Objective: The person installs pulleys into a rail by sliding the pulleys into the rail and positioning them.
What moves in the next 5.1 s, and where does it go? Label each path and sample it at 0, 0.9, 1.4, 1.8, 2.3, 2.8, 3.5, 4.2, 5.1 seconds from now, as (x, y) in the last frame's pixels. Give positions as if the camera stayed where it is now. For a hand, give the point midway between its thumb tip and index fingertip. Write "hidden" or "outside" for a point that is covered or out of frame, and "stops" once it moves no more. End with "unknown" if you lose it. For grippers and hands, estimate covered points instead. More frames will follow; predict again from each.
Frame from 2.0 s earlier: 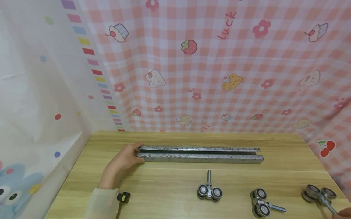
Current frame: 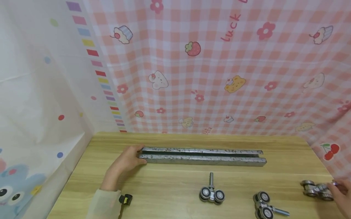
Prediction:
four-wheel metal pulley with bolt: hidden (314, 187) (309, 183) (305, 180) (301, 176) (297, 172) (290, 167) (281, 164) (275, 161)

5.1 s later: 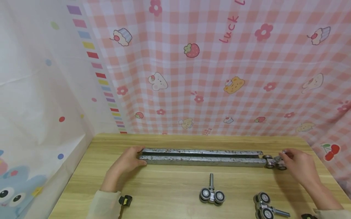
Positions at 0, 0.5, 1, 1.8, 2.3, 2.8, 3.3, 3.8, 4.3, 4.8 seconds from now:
four-wheel metal pulley with bolt: (275, 162) (274, 161) (272, 160) (271, 159) (270, 158) (267, 157) (266, 157) (263, 156) (260, 156) (256, 155)
right hand: (275, 152) (273, 150) (270, 148) (270, 148) (268, 147) (264, 147) (264, 148) (260, 148) (258, 148) (253, 148)

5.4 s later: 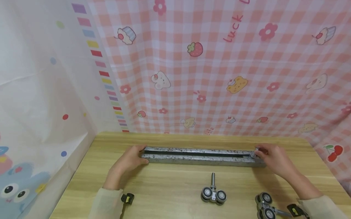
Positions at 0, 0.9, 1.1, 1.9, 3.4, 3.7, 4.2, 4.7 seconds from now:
four-wheel metal pulley with bolt: (253, 155) (245, 155) (243, 154) (235, 155) (220, 154) (217, 154) (212, 154) (208, 154)
right hand: (250, 147) (242, 148) (239, 148) (232, 149) (217, 148) (214, 148) (210, 148) (205, 148)

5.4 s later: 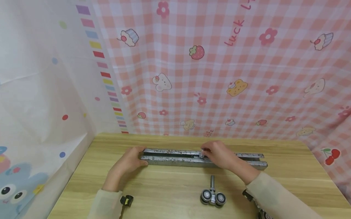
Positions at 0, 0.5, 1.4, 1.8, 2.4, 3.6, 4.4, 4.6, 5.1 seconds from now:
four-wheel metal pulley with bolt: (201, 155) (196, 155) (189, 155) (187, 155) (179, 155) (168, 154) stops
right hand: (199, 150) (194, 149) (187, 149) (184, 149) (178, 151) (166, 149) (168, 144) (173, 143) (196, 144)

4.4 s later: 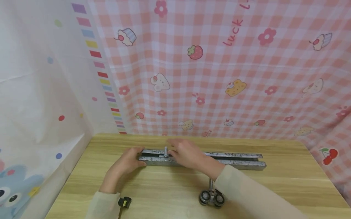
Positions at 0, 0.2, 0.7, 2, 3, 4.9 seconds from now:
right hand: (167, 144) (172, 144) (195, 145) (265, 176) (270, 212) unknown

